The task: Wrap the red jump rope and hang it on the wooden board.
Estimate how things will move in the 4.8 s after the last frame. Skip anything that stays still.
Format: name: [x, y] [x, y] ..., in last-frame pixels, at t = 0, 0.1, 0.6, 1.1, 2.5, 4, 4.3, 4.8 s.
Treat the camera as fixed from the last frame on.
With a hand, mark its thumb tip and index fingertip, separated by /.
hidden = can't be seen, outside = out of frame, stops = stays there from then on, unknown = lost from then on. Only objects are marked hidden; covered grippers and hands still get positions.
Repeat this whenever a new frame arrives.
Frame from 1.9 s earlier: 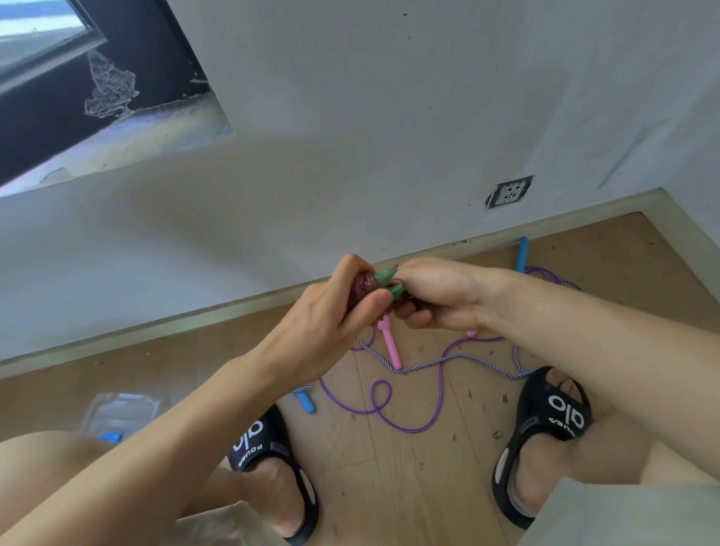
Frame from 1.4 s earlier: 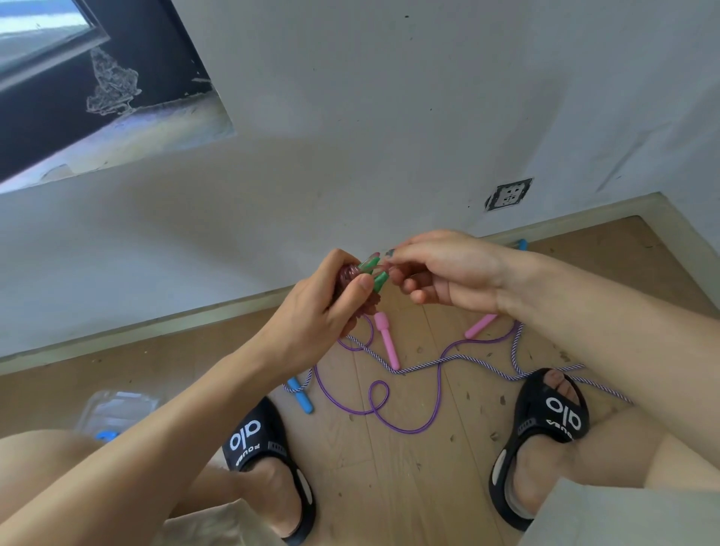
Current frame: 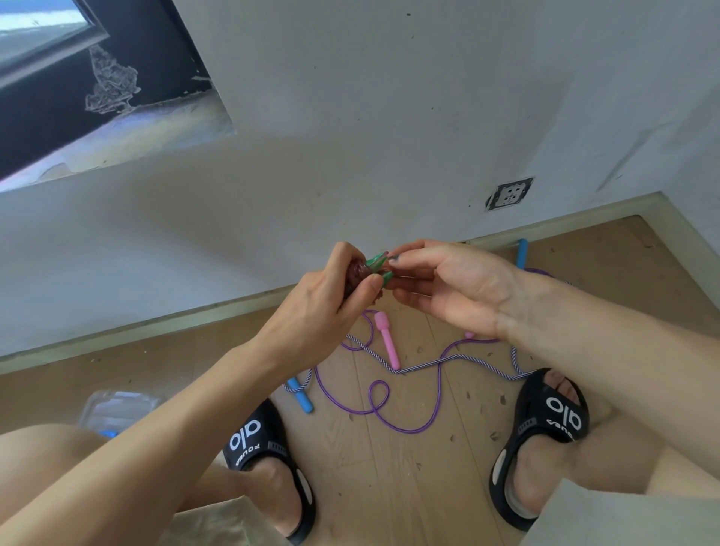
red jump rope with green handles: [361, 272] [362, 272] [363, 271] [361, 275] [362, 277] [364, 274] [367, 275] [381, 290]
left hand: [379, 275]/[362, 275] [378, 275]/[362, 274] [378, 274]/[364, 272] [378, 278]/[362, 278] [372, 273]/[364, 285] [357, 269]/[359, 278] [355, 266]/[360, 285] [381, 268]/[377, 293]
right hand: [387, 264]/[388, 255] [388, 265]/[388, 257] [391, 268]/[387, 260] [390, 278]/[383, 265] [387, 264]/[378, 277] [381, 280]/[373, 275] [371, 246]/[366, 266] [389, 221]/[401, 240]

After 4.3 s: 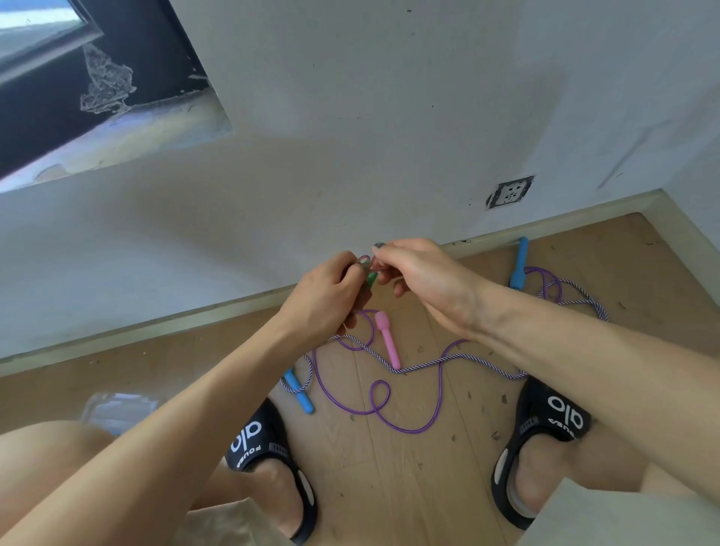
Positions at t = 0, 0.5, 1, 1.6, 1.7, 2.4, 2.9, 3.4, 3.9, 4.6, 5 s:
red jump rope with green handles: [368, 277] [383, 292] [386, 261] [445, 208] [443, 149] hidden hidden hidden hidden hidden hidden
left hand: [356, 267]/[361, 286] [383, 270]/[379, 295] [386, 262]/[397, 254] [457, 125]/[461, 128] [481, 35]/[493, 39] unknown
right hand: [372, 247]/[367, 267] [391, 222]/[403, 241] [383, 203]/[389, 238] [481, 82]/[478, 85] outside unknown

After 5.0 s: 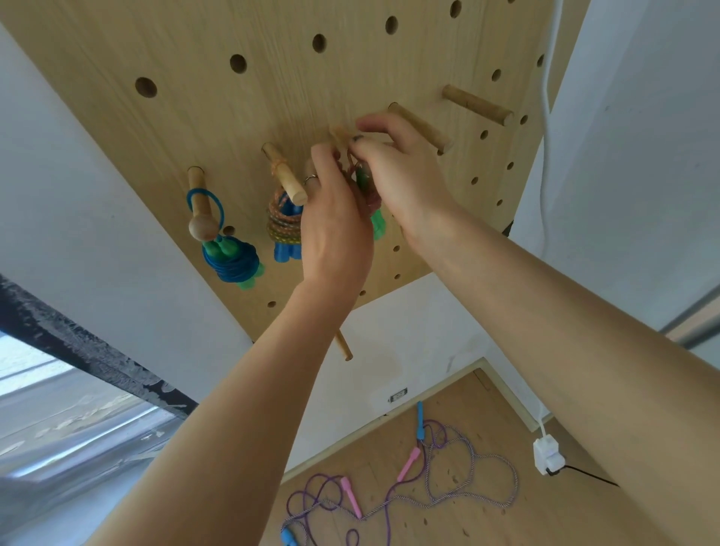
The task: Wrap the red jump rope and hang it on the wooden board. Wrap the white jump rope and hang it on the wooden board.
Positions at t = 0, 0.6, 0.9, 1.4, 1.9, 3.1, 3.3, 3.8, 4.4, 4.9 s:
white striped jump rope with blue handles: [416, 500] [416, 500] [416, 500] [416, 500] [416, 500] [349, 451] [348, 486] [363, 457] [338, 481] [349, 475]
left hand: [353, 184]/[341, 164] [346, 314]/[357, 289] [334, 431]/[344, 417] [350, 494]/[354, 484] [365, 509]/[367, 497] [336, 472]/[351, 479] [351, 488]/[363, 496] [352, 490]/[341, 501] [344, 491]/[342, 501] [343, 491]/[341, 502]
right hand: [361, 145]/[353, 124] [405, 280]/[400, 271] [379, 398]/[372, 390] [402, 489]/[394, 482] [393, 503]/[388, 498] [355, 475]/[356, 480] [343, 476]/[344, 486] [391, 441]/[395, 431] [338, 486]/[349, 498] [338, 477]/[339, 494]

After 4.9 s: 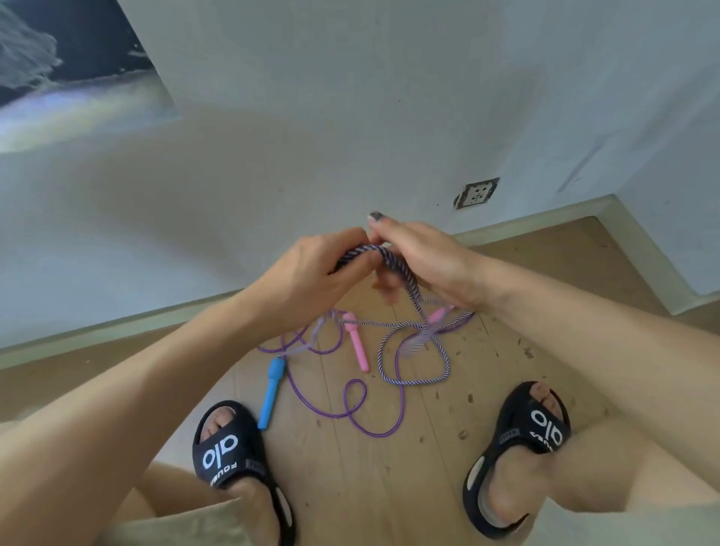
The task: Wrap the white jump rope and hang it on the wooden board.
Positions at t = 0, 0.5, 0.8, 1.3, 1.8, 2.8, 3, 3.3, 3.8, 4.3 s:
white striped jump rope with blue handles: [382, 254] [374, 293] [364, 265] [355, 273] [337, 264] [324, 298] [328, 288] [358, 277] [327, 293] [319, 307]
left hand: [376, 251]/[366, 273] [377, 268]/[360, 294] [352, 249]/[331, 279] [357, 245]/[325, 272] [350, 260]/[316, 287] [337, 262]/[310, 288] [338, 258]/[306, 285] [321, 274]/[288, 298] [337, 274]/[308, 296] [337, 272]/[299, 294]
right hand: [366, 222]/[360, 266] [362, 218]/[359, 257] [395, 229]/[426, 249] [356, 230]/[359, 287] [378, 255]/[364, 240] [339, 245]/[346, 295] [337, 246]/[368, 297] [415, 264]/[468, 261] [356, 292]/[374, 298] [383, 322]/[358, 288]

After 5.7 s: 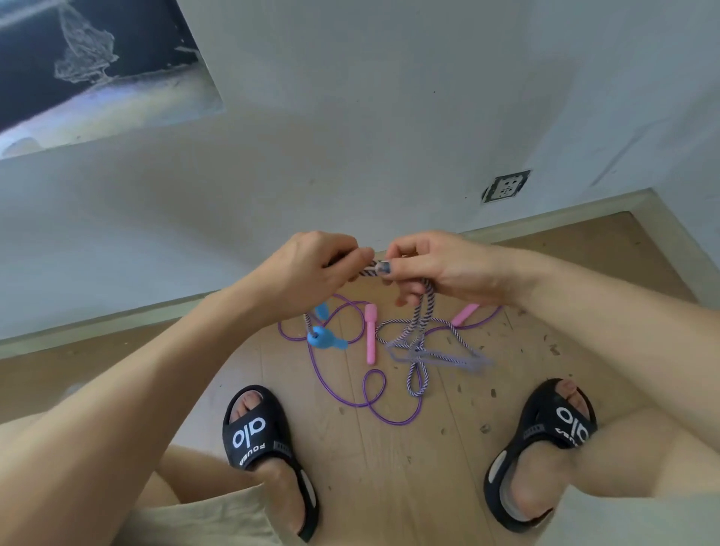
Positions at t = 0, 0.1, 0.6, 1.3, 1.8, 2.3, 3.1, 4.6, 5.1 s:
white striped jump rope with blue handles: [419, 315] [387, 274] [416, 326] [378, 236] [374, 232] [372, 266] [383, 253] [380, 237] [352, 199]
left hand: [368, 248]/[336, 275] [360, 249]/[326, 274] [368, 250]/[343, 281] [336, 267]/[345, 258] [344, 282]/[346, 244] [338, 276]/[340, 246] [356, 272]/[336, 269] [340, 265]/[321, 269] [343, 244]/[336, 253]
right hand: [379, 276]/[389, 281] [397, 282]/[413, 283] [369, 270]/[383, 292] [396, 220]/[424, 239] [424, 194]/[440, 210] [381, 217]/[372, 248] [399, 205]/[415, 241] [410, 184]/[409, 226] [402, 258]/[390, 254]

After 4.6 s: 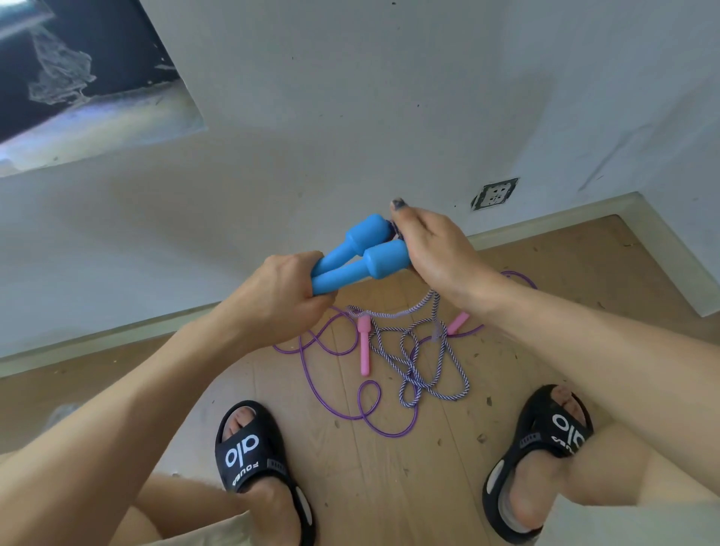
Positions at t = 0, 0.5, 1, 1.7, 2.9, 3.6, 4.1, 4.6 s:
white striped jump rope with blue handles: [367, 253] [339, 215] [379, 327] [368, 271] [389, 349] [376, 268] [338, 292] [422, 349]
left hand: [328, 282]/[308, 287] [330, 261]/[323, 270] [345, 328]/[337, 311] [348, 312]/[327, 319] [348, 342]/[354, 320] [342, 299]/[329, 295] [306, 311]/[302, 303] [379, 352]/[378, 329]
right hand: [395, 199]/[395, 242] [391, 273]/[378, 269] [361, 294]/[379, 315] [382, 211]/[384, 251] [365, 317]/[375, 327] [387, 288]/[376, 291] [331, 305]/[378, 328] [351, 239]/[397, 256]

